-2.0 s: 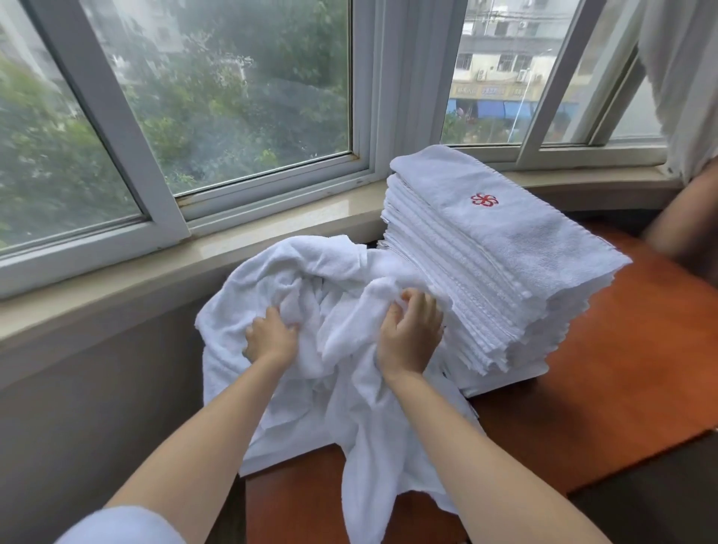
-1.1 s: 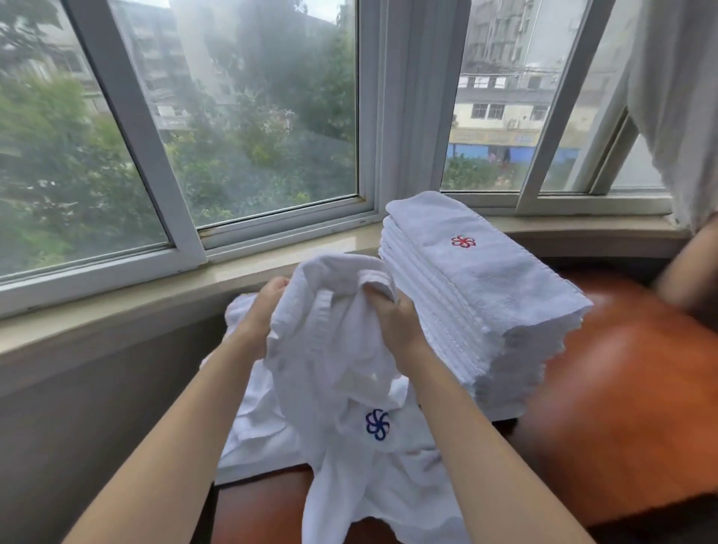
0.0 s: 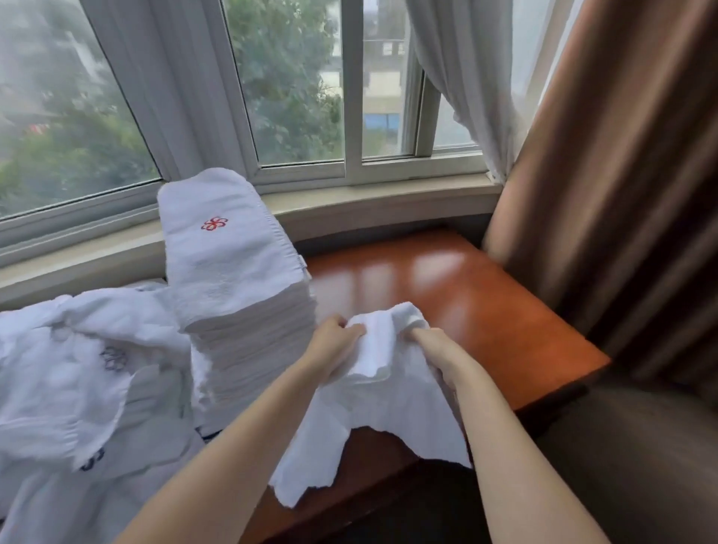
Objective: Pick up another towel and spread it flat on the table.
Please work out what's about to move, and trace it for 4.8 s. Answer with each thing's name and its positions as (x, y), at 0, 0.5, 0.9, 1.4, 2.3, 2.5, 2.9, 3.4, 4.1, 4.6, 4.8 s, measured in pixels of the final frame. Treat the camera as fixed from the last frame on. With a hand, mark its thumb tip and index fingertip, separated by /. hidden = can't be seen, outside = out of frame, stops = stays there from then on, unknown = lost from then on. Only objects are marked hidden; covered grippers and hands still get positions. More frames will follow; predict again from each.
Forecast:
white towel with blue flower: (376, 393) (435, 323) (447, 320) (464, 283) (443, 282) (460, 288) (486, 304) (486, 310) (436, 302) (435, 295) (435, 272)
left hand: (361, 327)/(355, 337) (429, 274)/(419, 271) (424, 294)/(408, 282) (445, 274)/(423, 277) (433, 319)/(425, 327) (455, 322)/(439, 336) (482, 361)/(470, 378) (491, 336)/(464, 330) (375, 303)/(343, 297) (354, 288)/(360, 283) (349, 254)/(354, 253)
right hand: (408, 339)/(404, 351) (463, 296)/(460, 305) (483, 290)/(480, 301) (472, 224)/(459, 230) (468, 299)/(467, 298) (491, 270)/(488, 270) (527, 308)/(512, 291) (502, 310)/(483, 300) (409, 244)/(394, 233) (392, 250)/(387, 250) (386, 215)/(389, 215)

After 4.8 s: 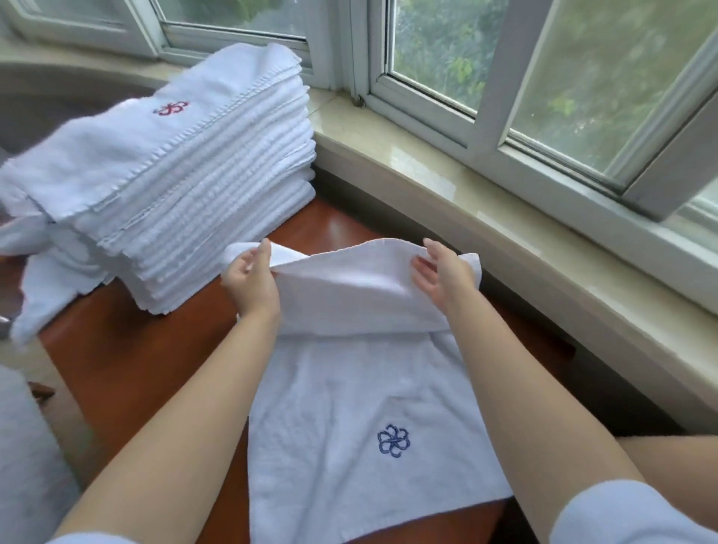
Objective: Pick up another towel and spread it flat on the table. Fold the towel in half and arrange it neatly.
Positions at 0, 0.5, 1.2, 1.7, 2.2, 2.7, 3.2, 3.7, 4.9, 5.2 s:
white towel with blue flower: (365, 376) (365, 409) (380, 431) (394, 440) (389, 436) (381, 442) (372, 486) (362, 485) outside (328, 430)
left hand: (267, 245)/(268, 250) (261, 419)/(243, 411) outside outside outside/(259, 539) (243, 541)/(240, 542) outside outside outside outside
right hand: (420, 246)/(429, 250) (496, 374)/(500, 379) (530, 470)/(519, 468) (545, 450)/(552, 458) (556, 457)/(551, 467) (558, 491)/(546, 489) (608, 503)/(623, 500) outside/(559, 529) outside (711, 259)/outside

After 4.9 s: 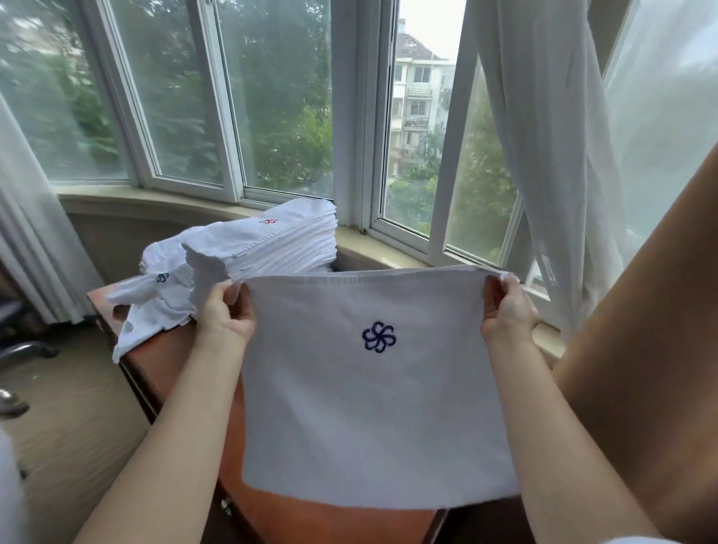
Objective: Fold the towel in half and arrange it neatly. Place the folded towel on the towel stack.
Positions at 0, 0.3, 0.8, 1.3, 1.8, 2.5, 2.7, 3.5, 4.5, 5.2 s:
white towel with blue flower: (376, 387) (367, 304) (366, 343) (365, 369) (363, 381) (285, 406) (213, 410) (76, 304) (104, 179) (146, 167)
right hand: (499, 272)/(508, 275) (489, 253)/(496, 257) unknown

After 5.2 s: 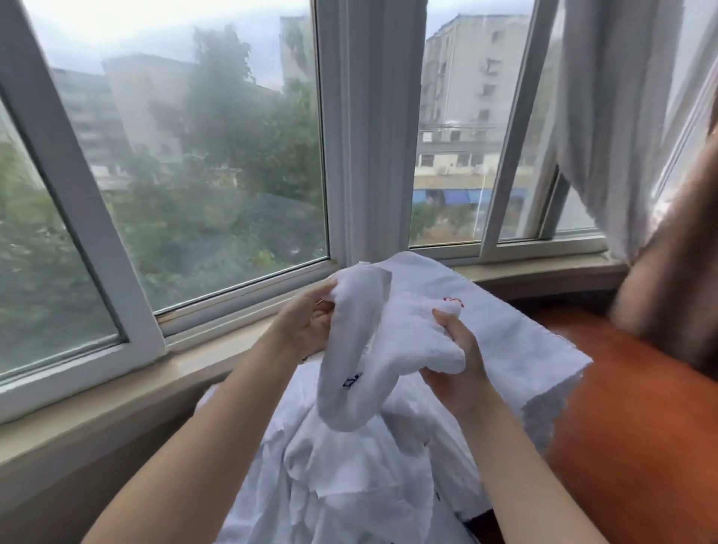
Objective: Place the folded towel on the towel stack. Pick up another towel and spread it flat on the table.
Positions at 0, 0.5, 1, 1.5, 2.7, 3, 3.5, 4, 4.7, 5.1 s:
white towel with blue flower: (372, 348) (449, 271) (468, 315) (472, 314) (470, 309) stops
white towel with red flower: hidden hidden hidden hidden (326, 445) (311, 461) (317, 447) (298, 433) (252, 458) (287, 485)
left hand: (338, 283)/(344, 296) (376, 196)/(391, 204) (395, 257)/(373, 247) (381, 270)/(366, 268) (320, 431)/(324, 416) (327, 490)/(317, 430) (293, 427)/(282, 398) (268, 381)/(270, 394) (241, 381)/(247, 392) (277, 443)/(280, 381)
right hand: (432, 313)/(429, 322) (515, 275)/(512, 269) (544, 330)/(550, 319) (574, 357)/(563, 362) (405, 491)/(416, 495) (396, 501)/(396, 511) (427, 468)/(440, 449) (351, 416)/(355, 398) (304, 382)/(308, 396) (336, 361)/(331, 361)

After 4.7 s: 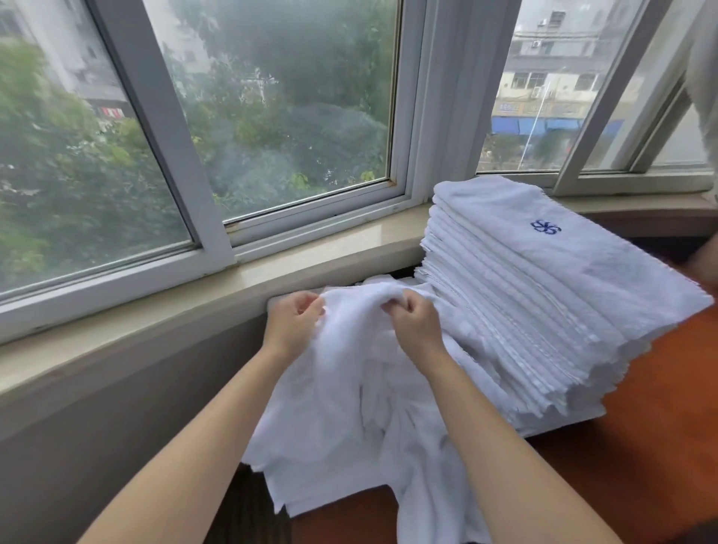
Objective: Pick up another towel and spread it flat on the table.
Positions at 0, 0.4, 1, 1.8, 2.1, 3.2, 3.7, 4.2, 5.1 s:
white towel with red flower: (337, 365) (373, 391) (364, 415) (376, 392) (463, 441) outside outside outside outside
left hand: (322, 295)/(328, 305) (361, 354)/(358, 298) (388, 338)/(391, 299) (422, 293)/(408, 277) (540, 365)/(523, 340) outside outside outside outside
right hand: (386, 300)/(393, 314) (427, 282)/(425, 281) (412, 309)/(397, 308) (428, 301)/(436, 301) (546, 360)/(512, 359) outside outside outside outside

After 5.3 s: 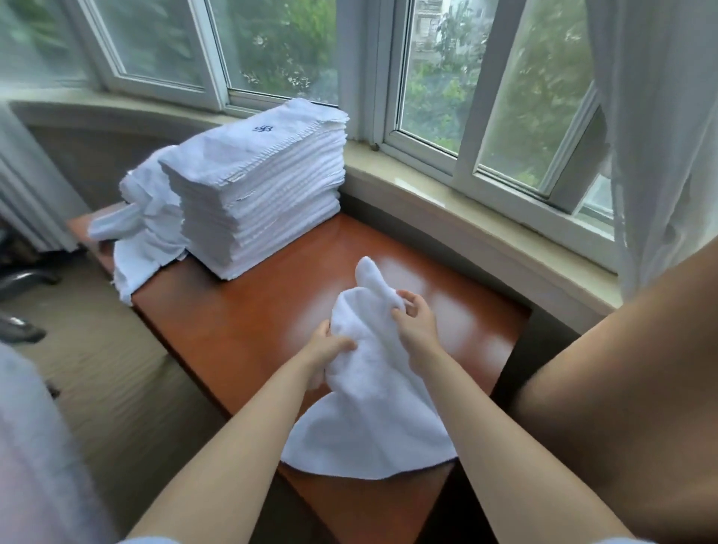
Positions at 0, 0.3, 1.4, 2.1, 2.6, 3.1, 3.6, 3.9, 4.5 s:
white towel with red flower: (372, 387) (379, 372) (381, 389) (336, 291) (318, 299) (319, 306) (307, 314) (305, 325) (287, 325)
left hand: (358, 345)/(353, 327) (366, 332)/(352, 315) (304, 263)/(295, 262) (313, 266)/(305, 259) (273, 222)/(271, 222) (255, 218)/(254, 225) (238, 221)/(235, 227) (226, 249)/(227, 249) (203, 234)/(203, 234)
right hand: (397, 309)/(396, 294) (384, 286)/(378, 274) (354, 334)/(355, 314) (327, 213)/(331, 220) (338, 198)/(336, 203) (329, 207)/(330, 214) (290, 227)/(284, 213) (267, 222)/(257, 218) (259, 202)/(263, 205)

